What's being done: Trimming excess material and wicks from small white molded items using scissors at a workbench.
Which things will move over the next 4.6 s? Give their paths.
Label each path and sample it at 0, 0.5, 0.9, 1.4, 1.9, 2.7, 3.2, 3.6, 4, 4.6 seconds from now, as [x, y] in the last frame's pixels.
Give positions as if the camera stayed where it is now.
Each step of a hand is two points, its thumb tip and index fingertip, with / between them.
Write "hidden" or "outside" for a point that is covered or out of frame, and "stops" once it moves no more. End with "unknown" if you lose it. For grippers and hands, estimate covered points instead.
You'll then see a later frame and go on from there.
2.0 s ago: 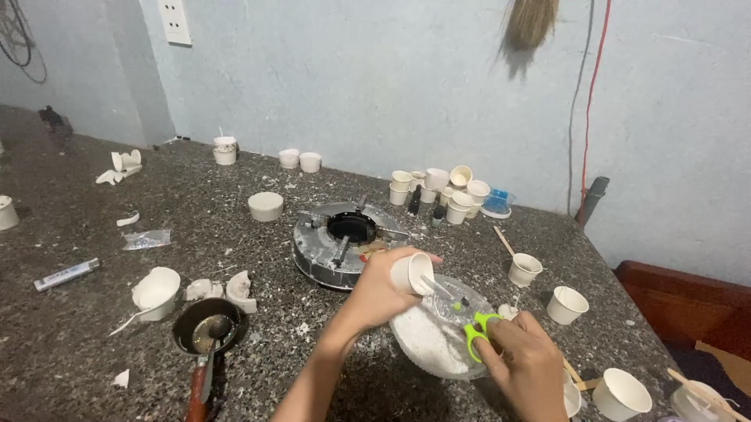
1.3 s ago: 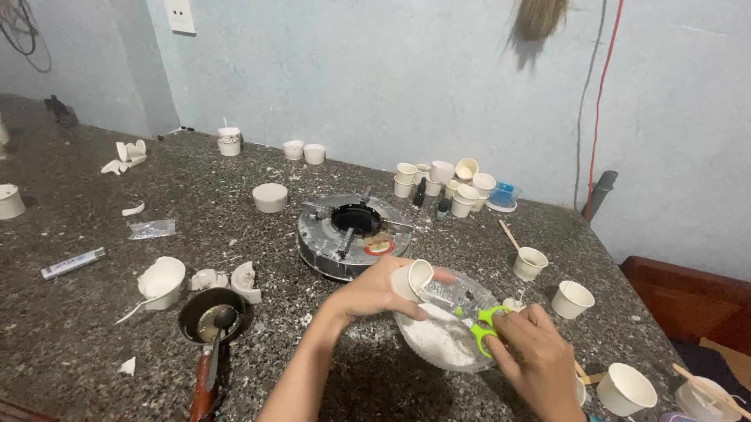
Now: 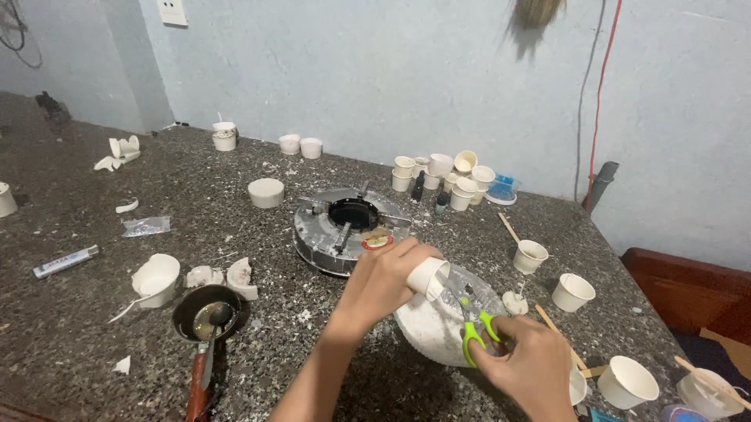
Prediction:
green-handled scissors: [472, 316] [472, 315] [465, 319] [473, 311] [469, 310] [464, 314] [471, 314] [491, 313] [486, 317] [463, 314]
white paper cup mold: [428, 277] [424, 269] [429, 272] [438, 275] [442, 272] [441, 270] [437, 268] [440, 282] [420, 261] [438, 280]
left hand: [419, 282]/[438, 259] [413, 282]/[435, 258] [418, 280]/[438, 239] [437, 290]/[453, 251] [427, 289]/[435, 260] [418, 288]/[440, 255] [439, 288]/[438, 249] [452, 308]/[460, 275] [426, 270]/[427, 250] [418, 284]/[449, 260]
right hand: [477, 339]/[495, 356] [479, 330]/[491, 339] [456, 331]/[483, 368] [476, 334]/[497, 361] [469, 334]/[497, 361] [463, 337]/[486, 368] [463, 330]/[469, 362] [475, 329]/[477, 335] [498, 346]/[493, 378] [469, 333]/[481, 376]

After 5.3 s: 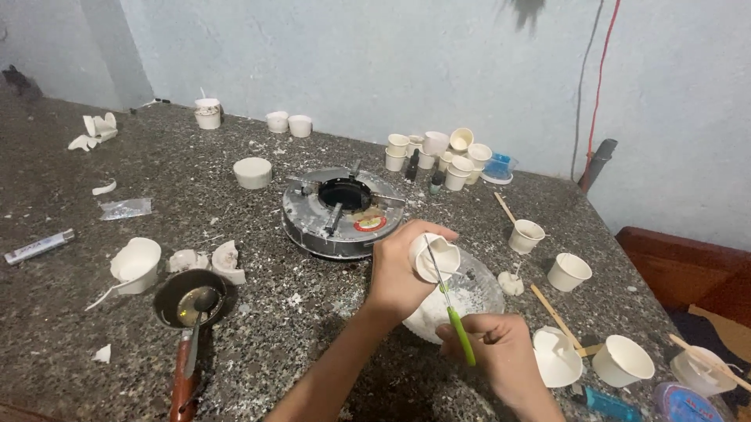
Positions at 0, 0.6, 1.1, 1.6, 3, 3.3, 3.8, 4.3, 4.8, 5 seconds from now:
green-handled scissors: [448, 300] [487, 292] [462, 298] [455, 303] [493, 293] [503, 286] [507, 282] [514, 279] [499, 286] [499, 286]
white paper cup mold: [434, 258] [413, 236] [418, 238] [431, 254] [410, 223] [467, 281] [467, 275] [477, 265] stops
left hand: [440, 264]/[453, 240] [447, 252]/[434, 213] [430, 251]/[425, 213] [446, 272]/[452, 245] [437, 252]/[412, 204] [467, 305]/[477, 272] [479, 305]/[480, 275] [478, 281]/[473, 244] [462, 256]/[465, 244] [460, 257]/[467, 246]
right hand: [441, 329]/[439, 341] [484, 319]/[470, 334] [455, 318]/[471, 352] [439, 327]/[466, 359] [472, 303]/[475, 307] [480, 296]/[477, 283] [478, 306]/[472, 320] [484, 295]/[478, 316] [471, 303]/[468, 325] [473, 305]/[469, 324]

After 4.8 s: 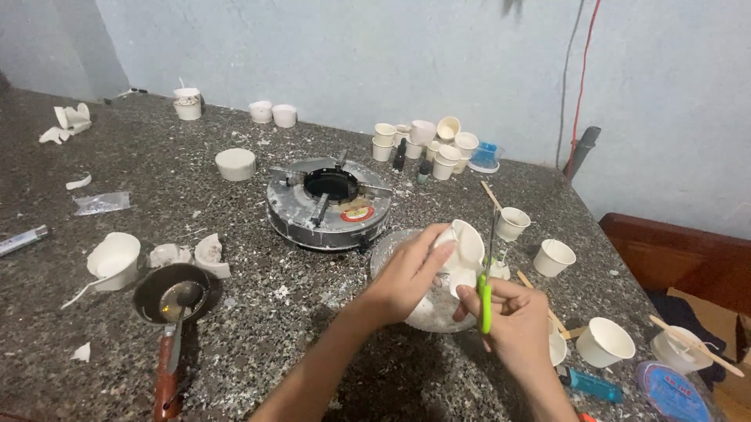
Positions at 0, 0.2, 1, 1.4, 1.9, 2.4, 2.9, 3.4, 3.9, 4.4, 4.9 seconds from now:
green-handled scissors: [486, 273] [486, 273] [496, 262] [485, 282] [489, 267] [509, 262] [500, 265] [514, 261] [529, 261] [518, 259] [585, 264]
white paper cup mold: [461, 249] [461, 251] [467, 262] [449, 263] [460, 276] [470, 270] [461, 278] [466, 276] [493, 265] [480, 265] [558, 253]
flat white wax disc with wick: hidden hidden hidden [436, 257] [450, 257] [463, 258] [455, 267] [454, 266] [485, 259] [473, 257] [425, 212]
left hand: [449, 244]/[452, 232] [447, 245]/[454, 235] [453, 257]/[469, 241] [430, 224]/[444, 259] [461, 252]/[459, 255] [463, 258]/[468, 232] [442, 245]/[462, 245] [443, 236]/[469, 244] [468, 271]/[482, 240] [460, 267]/[464, 256] [417, 218]/[412, 210]
right hand: [458, 290]/[456, 312] [461, 293]/[457, 311] [467, 284]/[462, 292] [456, 314]/[475, 338] [464, 284]/[457, 283] [480, 275]/[480, 274] [469, 284]/[474, 314] [478, 288]/[483, 307] [491, 275]/[491, 285] [483, 276]/[487, 304] [576, 280]/[567, 290]

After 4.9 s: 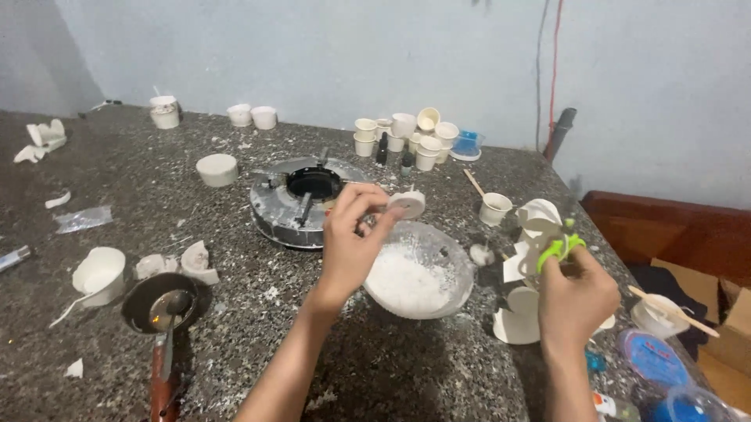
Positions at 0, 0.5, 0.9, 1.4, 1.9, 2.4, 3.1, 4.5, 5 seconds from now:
green-handled scissors: [563, 241] [530, 237] [497, 249] [526, 240] [482, 223] [471, 218] [416, 158] [329, 186] [370, 130]
white paper cup mold: [534, 234] [492, 277] [488, 277] [480, 329] stops
flat white wax disc with wick: [406, 205] [423, 227] [419, 230] [417, 229] [412, 222] [413, 223] [419, 247] hidden [419, 247]
lumpy white wax candle with wick: [481, 253] [481, 253] [481, 253] [481, 253] [484, 254] [479, 250] [419, 181] [335, 207] [360, 196]
left hand: [399, 212]/[394, 205] [416, 237]/[409, 233] [413, 240]/[406, 234] [410, 238]/[407, 231] [402, 232]/[399, 227] [406, 231]/[403, 223] [417, 246]/[404, 237] [412, 256]/[397, 252] [414, 249]/[398, 249]
right hand: [556, 258]/[549, 268] [522, 273]/[522, 269] [496, 275]/[505, 263] [520, 267]/[524, 274] [484, 244]/[488, 242] [478, 236]/[481, 230] [430, 173]/[421, 167] [349, 200]/[338, 202] [383, 151]/[376, 149]

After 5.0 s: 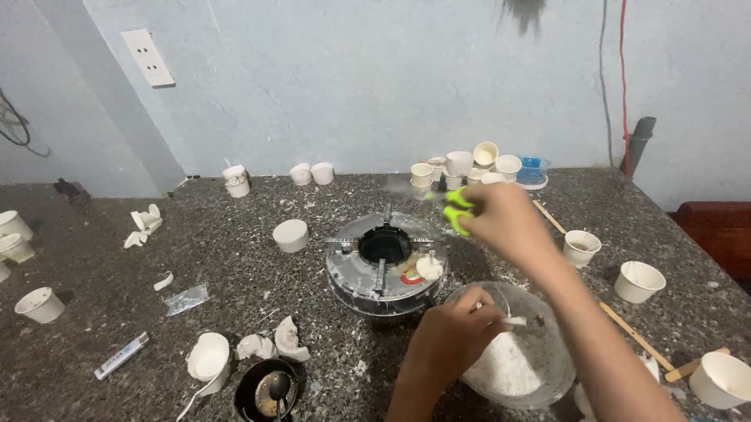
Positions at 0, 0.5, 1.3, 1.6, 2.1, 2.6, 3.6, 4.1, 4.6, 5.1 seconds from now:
green-handled scissors: [444, 200] [554, 205] [542, 195] [601, 152] [610, 148] [645, 150] [636, 150] [637, 152] [635, 155] [630, 157]
flat white wax disc with wick: [512, 321] [456, 241] [497, 239] [538, 185] [549, 197] [590, 193] [584, 198] [584, 199] [581, 203] [568, 197]
left hand: [506, 323]/[488, 325] [439, 253]/[442, 235] [476, 256]/[486, 235] [513, 199]/[525, 177] [538, 245]/[533, 183] unknown
right hand: [459, 220]/[451, 219] [530, 237]/[527, 225] [517, 226]/[495, 222] [560, 182]/[534, 179] [573, 183]/[559, 178] [606, 182]/[602, 182] [599, 186]/[603, 186] [594, 188]/[600, 188] [598, 195]/[597, 191] [590, 192]/[586, 186]

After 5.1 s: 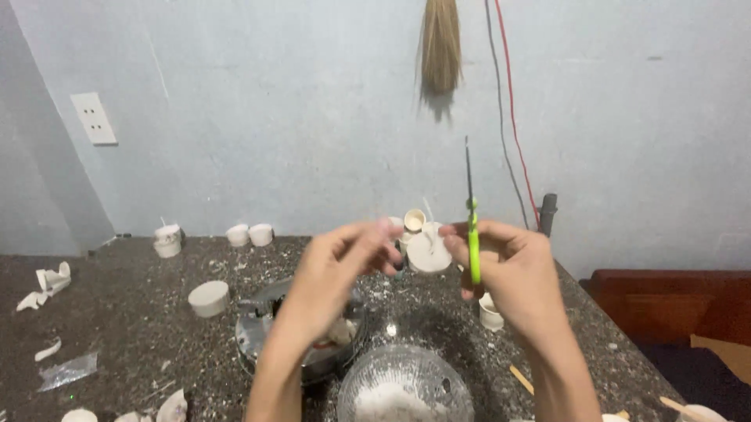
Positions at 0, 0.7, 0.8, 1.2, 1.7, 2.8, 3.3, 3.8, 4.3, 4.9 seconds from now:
green-handled scissors: [472, 218] [461, 229] [472, 222] [481, 205] [449, 230] [428, 255] [416, 262] [418, 255] [416, 258] [608, 196]
flat white wax disc with wick: [428, 252] [408, 248] [413, 243] [416, 226] [349, 185] [342, 183] [333, 178] [342, 180] [325, 179] [16, 190]
left hand: [385, 233]/[406, 239] [397, 234]/[405, 220] [396, 229]/[406, 217] [422, 245]/[414, 192] [344, 192]/[342, 162] [335, 196]/[339, 155] [328, 195]/[325, 149] [349, 198]/[333, 152] [328, 194]/[317, 153] outside/[1, 171]
right hand: [444, 248]/[442, 242] [428, 259]/[427, 257] [430, 254]/[432, 255] [439, 230]/[429, 257] [419, 257]/[450, 276] [420, 281]/[470, 297] [391, 299]/[432, 303] [398, 289]/[442, 297] [401, 283]/[465, 300] [558, 206]/[558, 228]

